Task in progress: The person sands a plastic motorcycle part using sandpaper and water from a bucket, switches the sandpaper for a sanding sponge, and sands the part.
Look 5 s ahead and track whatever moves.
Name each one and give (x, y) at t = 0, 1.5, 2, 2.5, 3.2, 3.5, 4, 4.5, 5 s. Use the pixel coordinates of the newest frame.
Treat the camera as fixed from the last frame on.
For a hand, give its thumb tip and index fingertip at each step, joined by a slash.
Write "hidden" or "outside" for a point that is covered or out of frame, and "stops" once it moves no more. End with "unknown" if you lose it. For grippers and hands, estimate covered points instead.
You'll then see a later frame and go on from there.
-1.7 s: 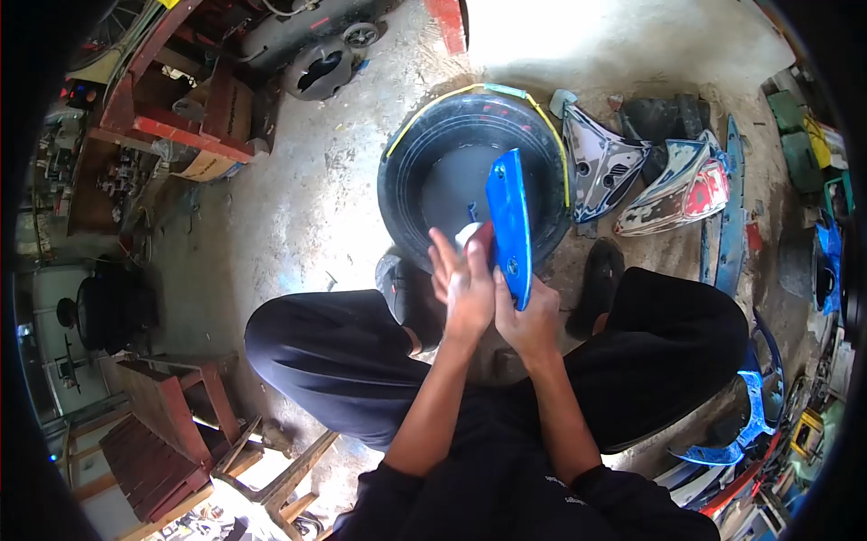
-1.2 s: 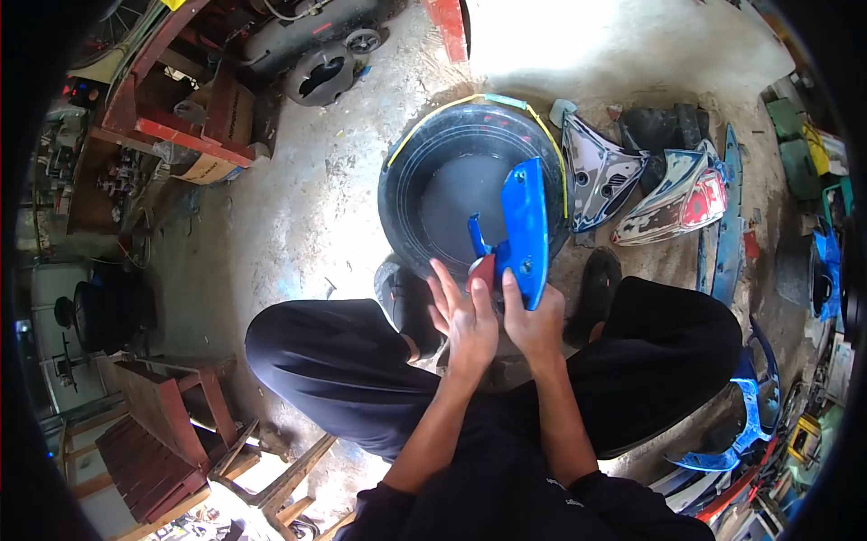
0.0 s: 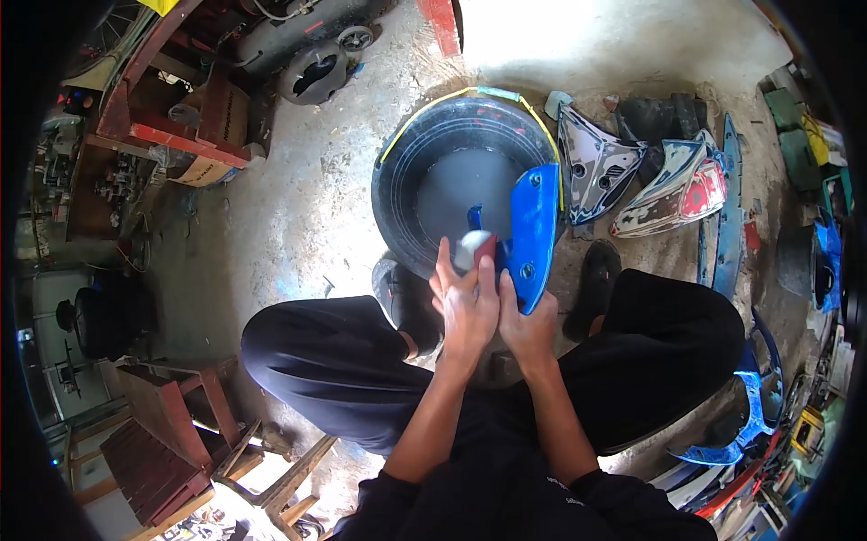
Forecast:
blue U-shaped plastic motorcycle panel: (523, 250) (512, 251) (515, 250) (517, 244) (505, 238) (508, 239) (508, 237) (517, 237) (522, 242)
left hand: (488, 264)/(487, 265) (480, 273)/(465, 256) (470, 276)/(442, 261) (479, 270)/(476, 258) (475, 247)/(458, 232) (472, 241)/(454, 230) (476, 248)/(472, 242) (480, 258)/(467, 247) (483, 266)/(461, 251)

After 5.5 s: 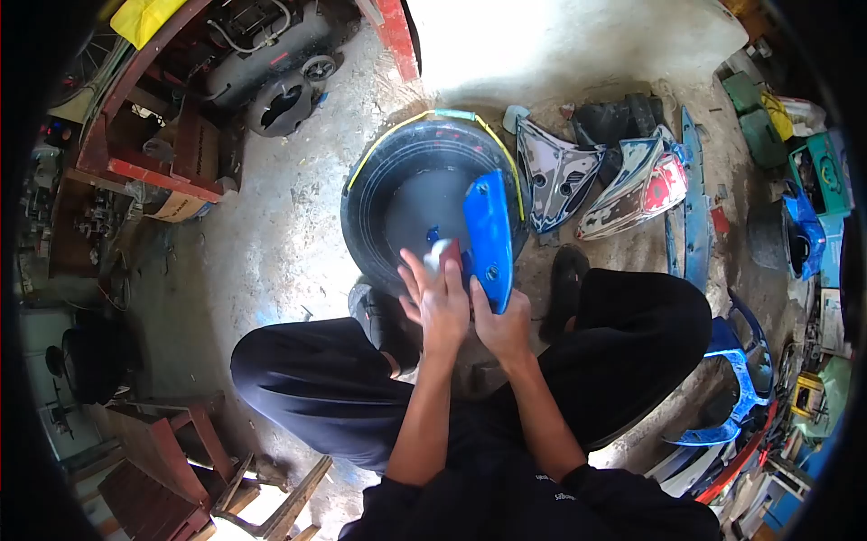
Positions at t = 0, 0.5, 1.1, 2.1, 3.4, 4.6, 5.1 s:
blue U-shaped plastic motorcycle panel: (488, 252) (471, 248) (469, 247) (453, 272) (460, 272) (462, 265) (453, 267)
folded red and grey sandpaper: (443, 254) (435, 250) (435, 251) (391, 264) (474, 288) (481, 260) (480, 273)
left hand: (449, 264)/(439, 260) (442, 257)/(411, 247) (443, 255)/(412, 247) (396, 274)/(408, 268) (486, 301)/(478, 301) (494, 271)/(483, 270) (493, 289)/(482, 272)
right hand: (472, 286)/(474, 295) (461, 282)/(466, 289) (459, 280)/(464, 286) (461, 298)/(463, 282) (522, 261)/(518, 263) (524, 263)/(506, 268) (513, 261)/(500, 263)

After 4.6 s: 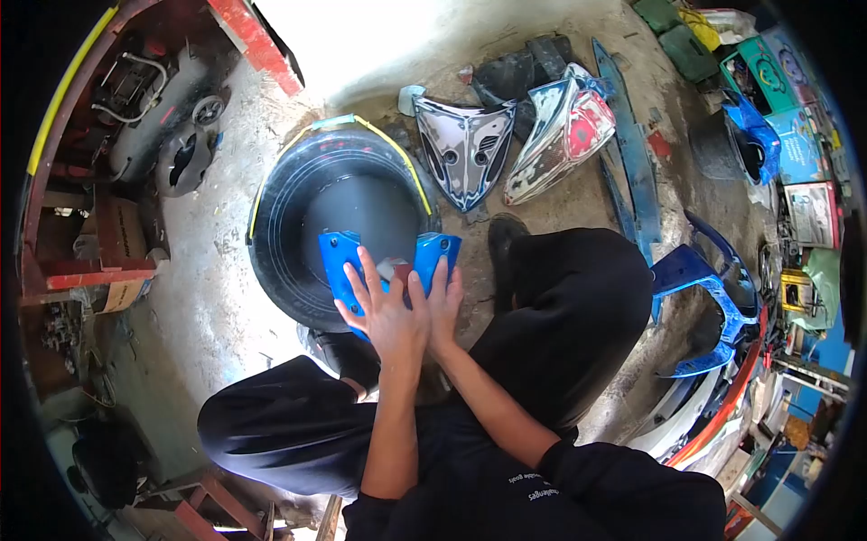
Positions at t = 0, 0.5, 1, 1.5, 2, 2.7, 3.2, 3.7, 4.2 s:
blue U-shaped plastic motorcycle panel: (379, 281) (373, 285) (375, 282) (362, 272) (358, 273) (360, 272) (374, 284) (360, 270) (354, 282)
folded red and grey sandpaper: (396, 272) (399, 286) (391, 291) (391, 290) (398, 274) (398, 270) (392, 298) (393, 270) (394, 290)
left hand: (411, 280)/(402, 280) (417, 298)/(402, 284) (411, 302)/(402, 288) (411, 304)/(402, 296) (414, 288)/(405, 271) (418, 286)/(408, 277) (408, 315)/(402, 306) (411, 285)/(404, 273) (410, 304)/(402, 297)
right hand: (443, 260)/(428, 270) (433, 260)/(421, 265) (431, 260)/(421, 269) (429, 259)/(423, 269) (429, 266)/(419, 267) (430, 265)/(417, 267) (429, 259)/(423, 262) (427, 267)/(423, 266) (431, 260)/(422, 266)

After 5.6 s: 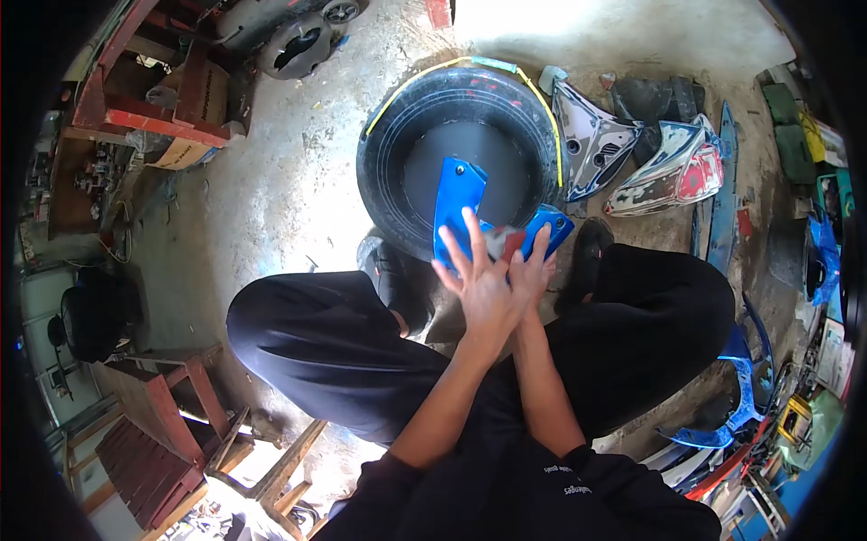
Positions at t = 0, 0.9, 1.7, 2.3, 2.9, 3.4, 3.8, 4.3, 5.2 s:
blue U-shaped plastic motorcycle panel: (482, 226) (462, 214) (488, 233) (489, 235) (490, 236) (482, 229) (513, 250) (501, 251) (490, 238)
folded red and grey sandpaper: (505, 243) (505, 236) (500, 258) (500, 260) (500, 258) (498, 241) (489, 236) (474, 237) (495, 262)
left hand: (517, 262)/(511, 248) (514, 259)/(503, 255) (506, 275)/(502, 262) (508, 272)/(500, 258) (509, 271)/(504, 256) (508, 255)/(504, 235) (500, 252)/(495, 230) (483, 255)/(471, 235) (502, 280)/(495, 262)

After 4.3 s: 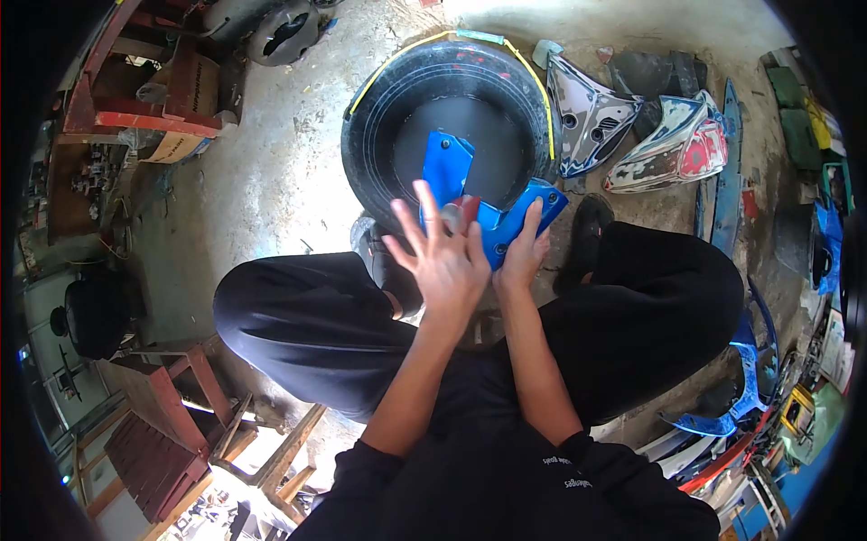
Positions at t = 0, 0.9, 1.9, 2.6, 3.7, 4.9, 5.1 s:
blue U-shaped plastic motorcycle panel: (492, 227) (479, 214) (474, 206) (465, 215) (496, 225) (488, 224) (489, 223)
folded red and grey sandpaper: (461, 214) (484, 239) (488, 224) (485, 205) (468, 209) (445, 187) (440, 173)
left hand: (470, 232)/(459, 212) (491, 258)/(484, 239) (507, 236)/(495, 216) (505, 219)/(487, 200) (486, 226)/(474, 205) (464, 213)/(446, 184) (459, 196)/(440, 175)

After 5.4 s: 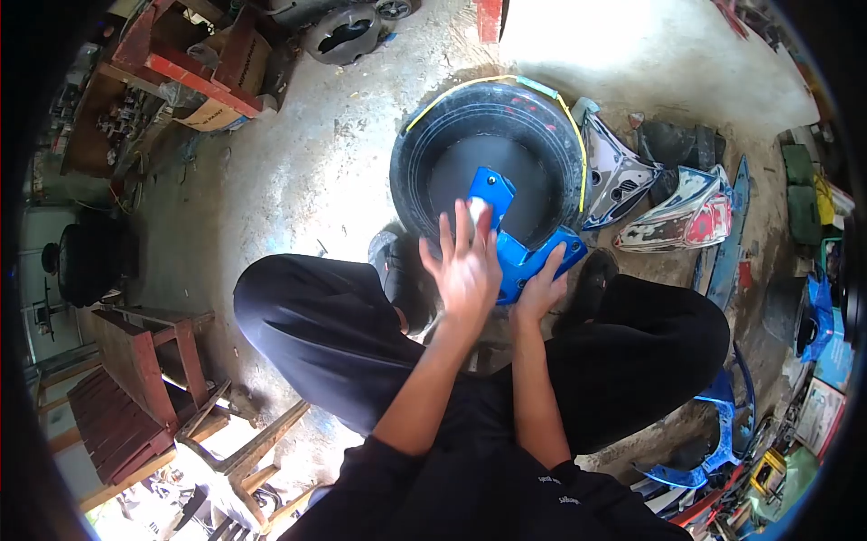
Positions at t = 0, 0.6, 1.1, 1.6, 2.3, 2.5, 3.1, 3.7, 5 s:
blue U-shaped plastic motorcycle panel: (513, 258) (511, 253) (490, 207) (487, 198) (481, 178) (494, 186) (538, 222) (547, 241) (550, 240)
folded red and grey sandpaper: (480, 214) (467, 209) (452, 162) (445, 147) (428, 117) (416, 144) (468, 183) (526, 225) (544, 218)
left hand: (492, 236)/(475, 214) (487, 216)/(469, 211) (465, 164)/(451, 167) (465, 183)/(460, 171) (445, 121)/(442, 138) (433, 144)/(438, 155) (474, 191)/(472, 188) (516, 243)/(525, 210) (541, 248)/(544, 220)
right hand: (563, 248)/(546, 243) (564, 248)/(553, 240) (522, 219)/(542, 208) (533, 220)/(523, 209) (538, 223)/(532, 208) (536, 227)/(565, 209) (569, 232)/(569, 219) (594, 242)/(572, 246) (585, 241)/(564, 243)

